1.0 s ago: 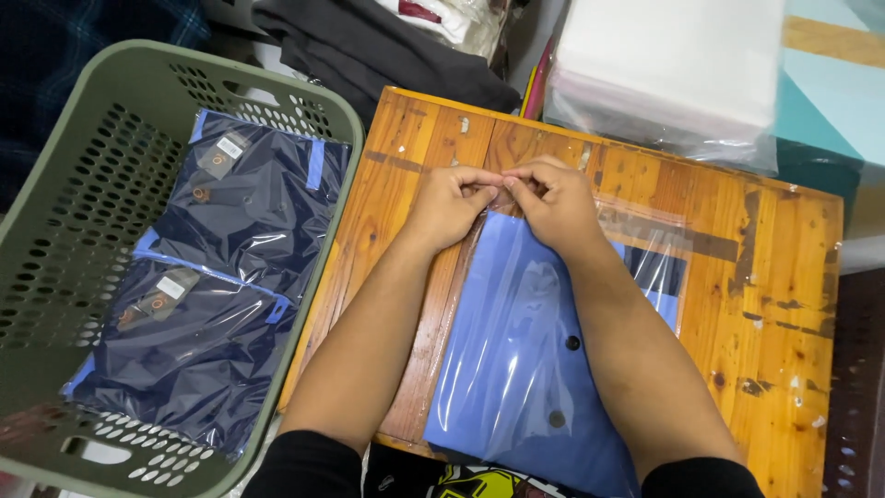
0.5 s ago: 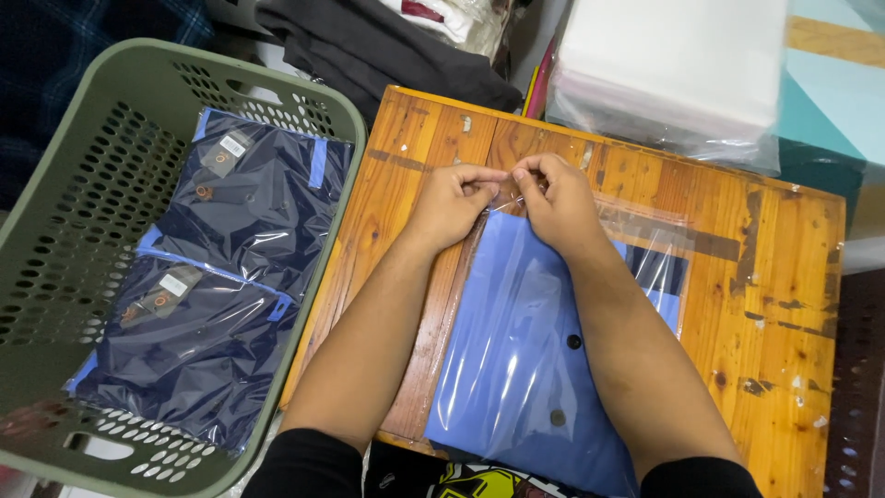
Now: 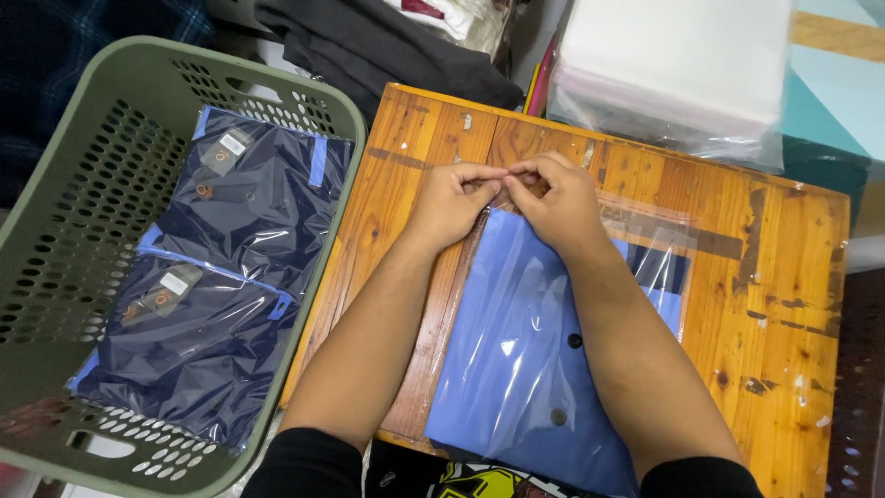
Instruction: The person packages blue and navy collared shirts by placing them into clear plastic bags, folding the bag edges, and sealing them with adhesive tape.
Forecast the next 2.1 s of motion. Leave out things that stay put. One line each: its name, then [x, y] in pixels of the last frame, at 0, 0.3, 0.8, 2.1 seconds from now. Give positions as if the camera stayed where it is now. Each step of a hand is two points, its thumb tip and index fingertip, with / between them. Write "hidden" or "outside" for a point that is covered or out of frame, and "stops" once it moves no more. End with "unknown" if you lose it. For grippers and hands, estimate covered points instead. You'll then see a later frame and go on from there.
thin clear adhesive liner strip: hidden hidden [534, 174] [877, 248]
left hand: [498, 186]/[509, 170] [498, 188]/[512, 171] [485, 184]/[493, 152] [485, 174]/[485, 156]
right hand: [510, 177]/[512, 171] [510, 179]/[514, 178] [549, 164]/[550, 164] outside

